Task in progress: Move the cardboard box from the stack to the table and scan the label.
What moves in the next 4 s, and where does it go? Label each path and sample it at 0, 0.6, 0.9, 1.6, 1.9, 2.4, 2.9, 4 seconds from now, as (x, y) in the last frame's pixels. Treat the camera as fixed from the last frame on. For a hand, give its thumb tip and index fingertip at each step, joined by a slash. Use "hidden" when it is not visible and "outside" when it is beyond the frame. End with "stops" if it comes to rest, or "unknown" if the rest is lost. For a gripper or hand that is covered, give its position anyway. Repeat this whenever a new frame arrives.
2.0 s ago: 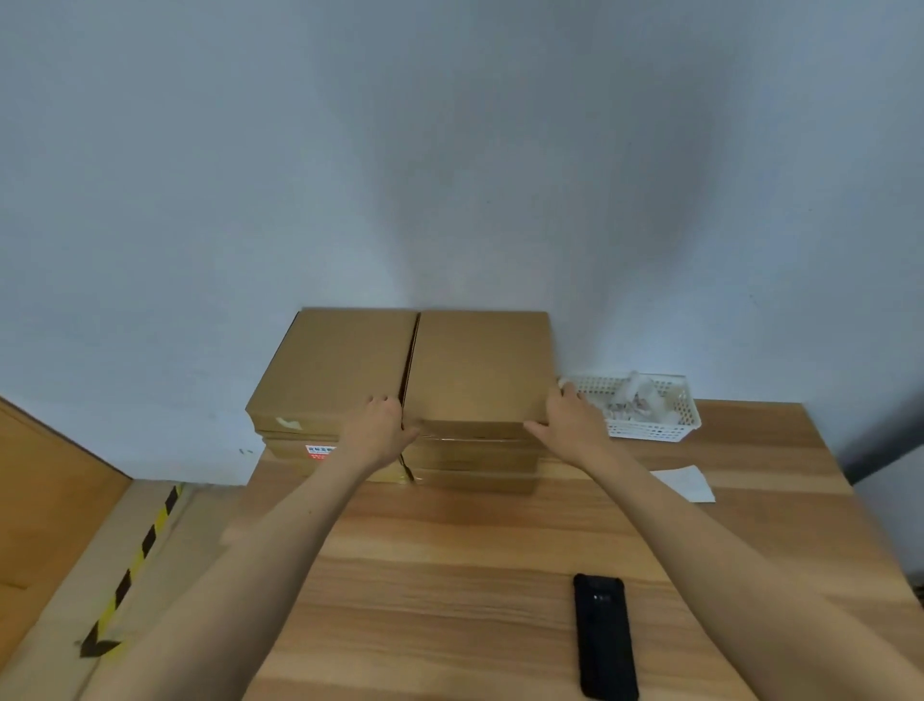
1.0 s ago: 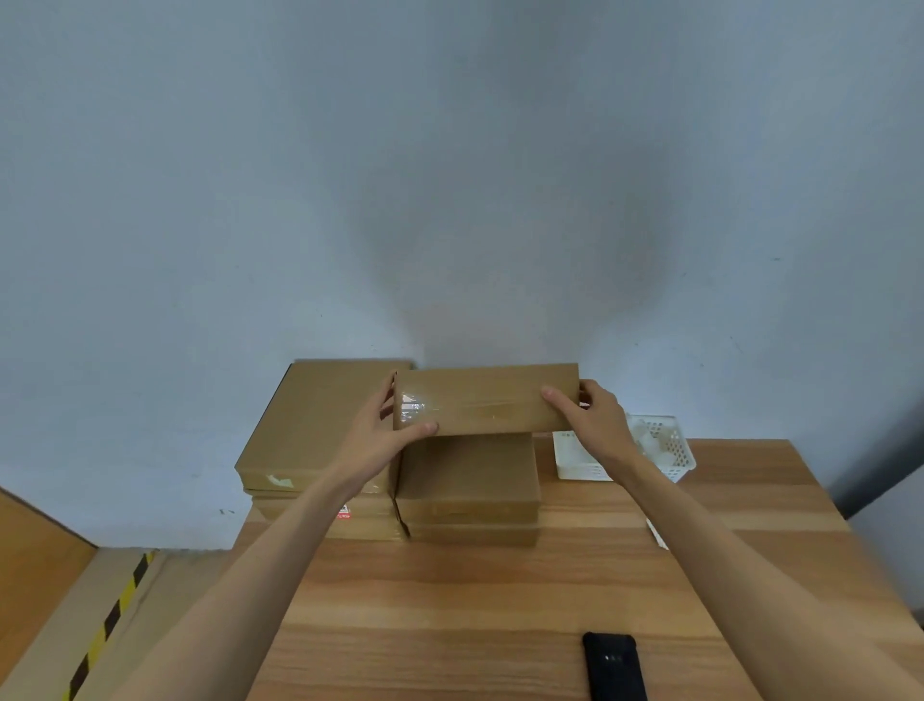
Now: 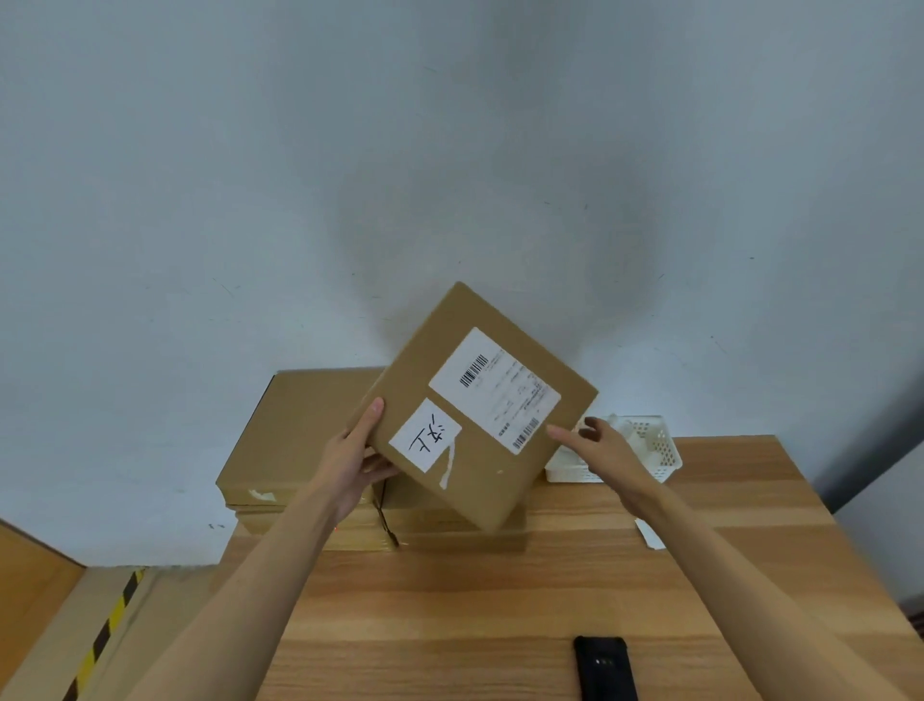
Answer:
cardboard box with shipping label and handwritten note: (481, 406) (496, 398) (493, 445) (472, 419) (488, 479) (491, 622) (489, 663) (490, 659)
black handheld scanner phone: (605, 674) (605, 674) (605, 674) (605, 674) (605, 674) (605, 674) (605, 674) (569, 653)
left hand: (387, 405)/(386, 416) (404, 395)/(357, 370) (436, 408)/(410, 347) (402, 426)/(368, 420) (423, 488)/(408, 475) (426, 628)/(415, 612) (432, 667)/(425, 656) (431, 665)/(414, 651)
right hand: (546, 426)/(577, 416) (557, 408)/(570, 365) (554, 404)/(548, 361) (538, 412)/(546, 398) (556, 467)/(551, 457) (558, 611)/(556, 601) (559, 643)/(558, 647) (581, 675)/(634, 682)

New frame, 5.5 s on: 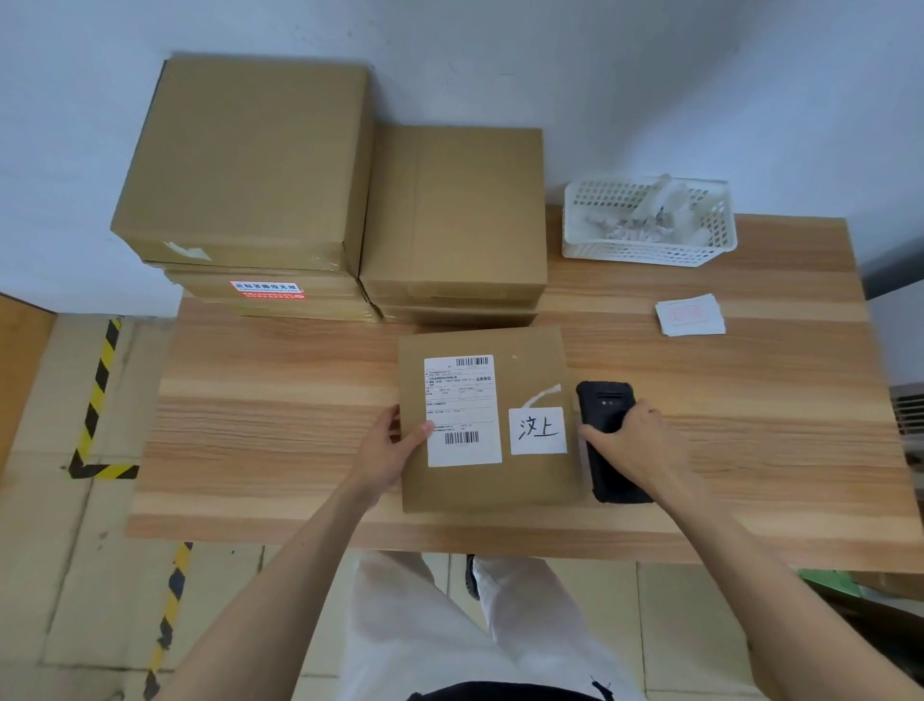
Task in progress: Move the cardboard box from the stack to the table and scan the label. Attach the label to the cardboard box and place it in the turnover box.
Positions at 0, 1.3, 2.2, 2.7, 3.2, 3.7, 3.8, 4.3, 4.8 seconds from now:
black handheld scanner phone: (614, 441) (601, 457) stops
white sticker label with red stamp: (690, 315) (690, 315) (692, 317) (695, 292) (746, 235) (855, 209) (892, 189) outside outside
left hand: (431, 422)/(415, 404) (677, 326)/(660, 312) (663, 309)/(660, 305) (674, 285)/(670, 301) (711, 210)/(713, 231) (775, 178)/(798, 181) (807, 159)/(834, 157) outside outside
right hand: (583, 425)/(635, 422) (713, 330)/(716, 321) (713, 312)/(717, 305) (719, 296)/(723, 290) (785, 257)/(782, 262) (921, 242)/(911, 262) outside outside outside

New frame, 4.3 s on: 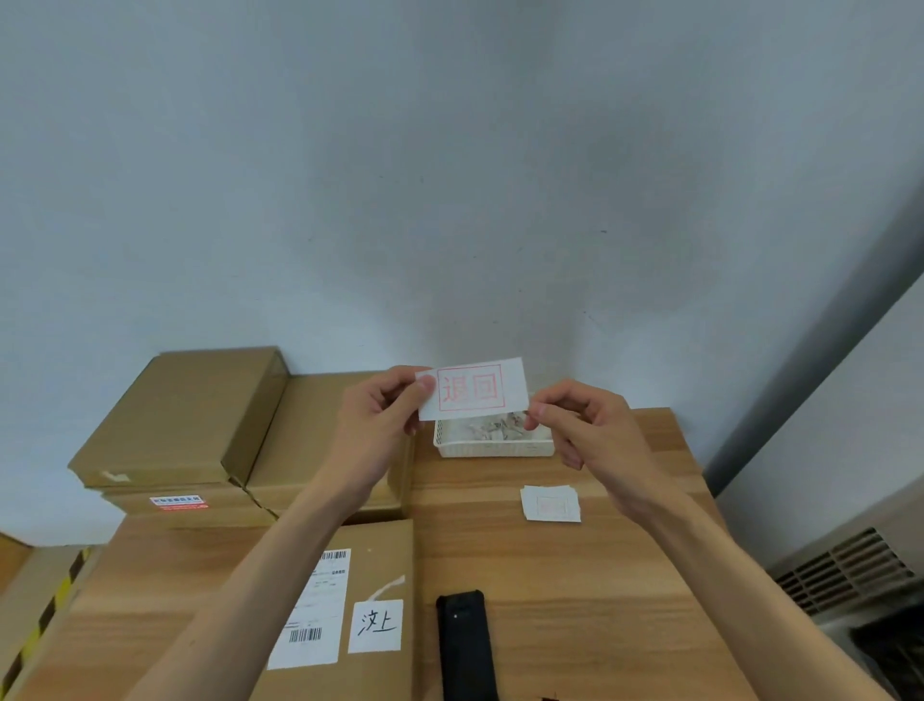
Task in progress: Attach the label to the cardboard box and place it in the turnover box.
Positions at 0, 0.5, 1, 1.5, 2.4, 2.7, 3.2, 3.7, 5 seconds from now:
white sticker label with red stamp: (472, 389) (497, 388) (516, 392) (544, 408) (537, 425) (536, 425) (536, 424) (516, 430) (527, 456)
left hand: (423, 379)/(442, 381) (447, 379)/(463, 379) (463, 372)/(449, 354) (534, 405)/(540, 405) (528, 418)/(538, 414) (528, 417)/(540, 414) (526, 419)/(537, 412) (512, 393)/(531, 395) (533, 421)/(543, 429)
right hand: (535, 407)/(530, 413) (556, 408)/(554, 413) (566, 404)/(558, 410) (551, 411)/(540, 417) (548, 415)/(538, 422) (544, 415)/(536, 421) (545, 418)/(538, 424) (542, 435)/(535, 437) (561, 438)/(551, 451)

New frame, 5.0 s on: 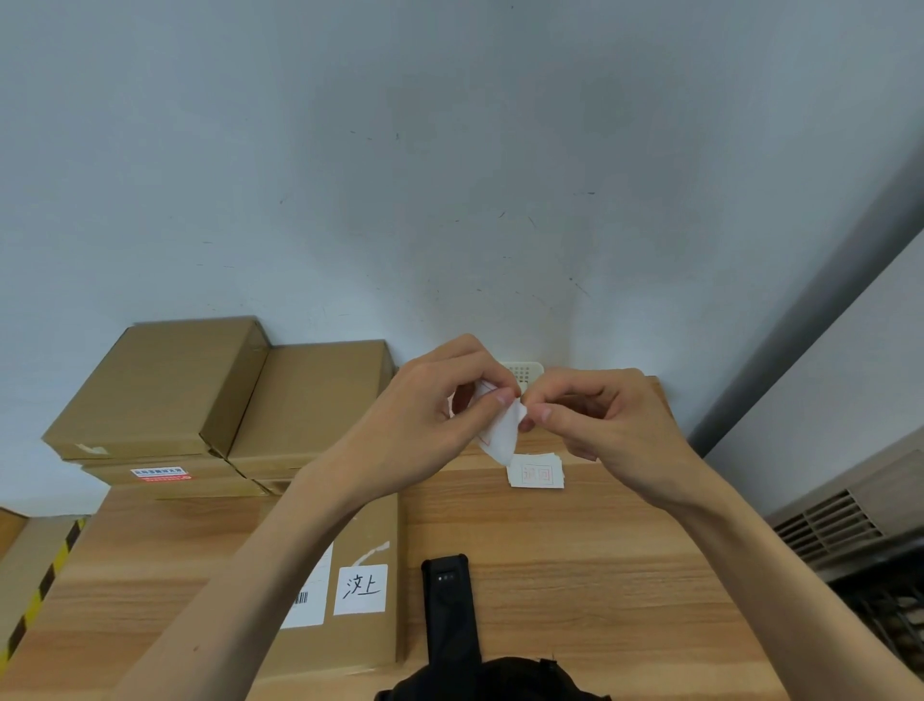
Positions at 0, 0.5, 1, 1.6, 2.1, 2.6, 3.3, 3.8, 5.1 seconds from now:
white sticker label with red stamp: (500, 425) (522, 407) (515, 412) (501, 404) (461, 400) (449, 398) (442, 397) (427, 427) (355, 501)
translucent label backing paper: hidden hidden hidden (528, 371) (517, 398) (516, 383) (506, 380) hidden hidden
left hand: (506, 390)/(516, 398) (514, 404)/(518, 408) (510, 401)/(513, 411) (473, 398)/(478, 404) (425, 397)/(432, 403) (435, 392)/(441, 394) (431, 393)/(437, 399) (414, 422)/(424, 428) (333, 502)/(329, 508)
right hand: (534, 406)/(524, 420) (534, 394)/(526, 408) (524, 410)/(516, 422) (530, 396)/(523, 406) (544, 393)/(538, 398) (529, 379)/(521, 383) (510, 374)/(511, 385) (419, 430)/(440, 429) (383, 496)/(386, 499)

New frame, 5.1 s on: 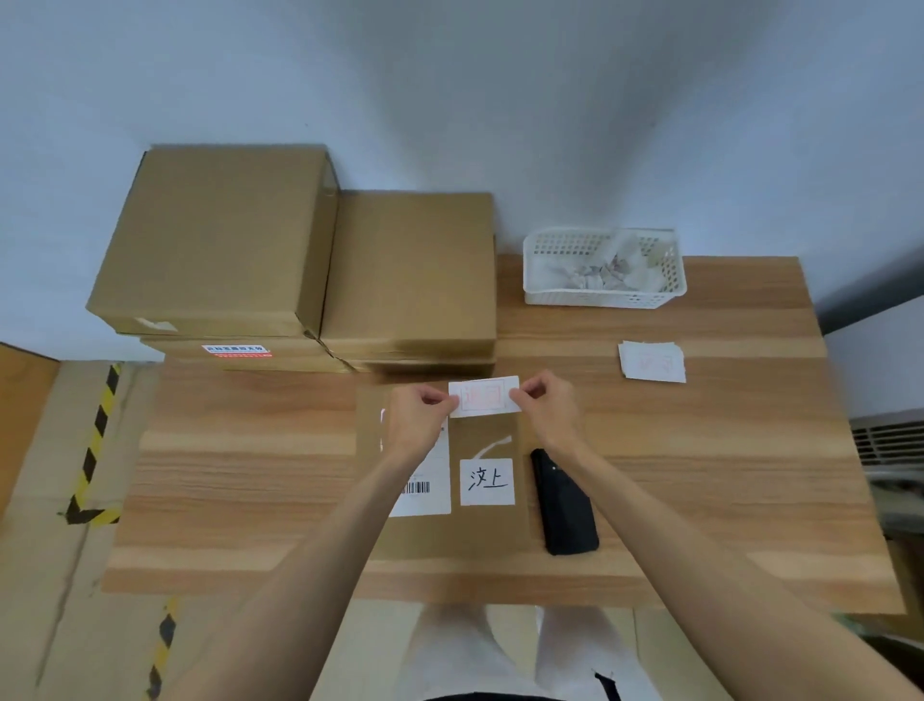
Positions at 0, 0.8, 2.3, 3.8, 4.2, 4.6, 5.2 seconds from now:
cardboard box with shipping label and handwritten note: (442, 471) (442, 471) (438, 467) hidden hidden outside outside
white sticker label with red stamp: (484, 396) (476, 397) (471, 404) hidden hidden hidden outside
left hand: (456, 396)/(456, 404) (452, 387)/(434, 398) (392, 484)/(366, 440) outside outside outside outside
right hand: (515, 392)/(519, 396) (503, 382)/(514, 393) (491, 471)/(509, 441) unknown

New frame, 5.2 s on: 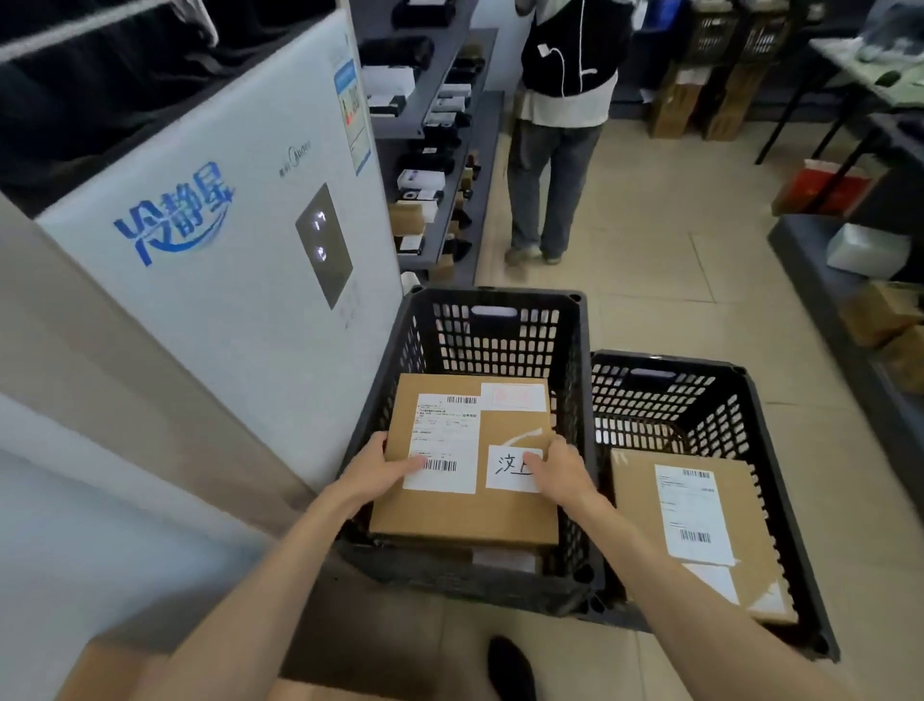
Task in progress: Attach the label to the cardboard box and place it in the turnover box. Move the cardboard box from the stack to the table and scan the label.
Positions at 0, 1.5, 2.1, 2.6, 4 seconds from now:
cardboard box with shipping label and handwritten note: (469, 458) (499, 590) hidden hidden hidden
white sticker label with red stamp: (513, 396) (537, 561) hidden hidden hidden
left hand: (427, 456)/(403, 437) outside unknown
right hand: (526, 451)/(542, 445) outside/(228, 628) unknown

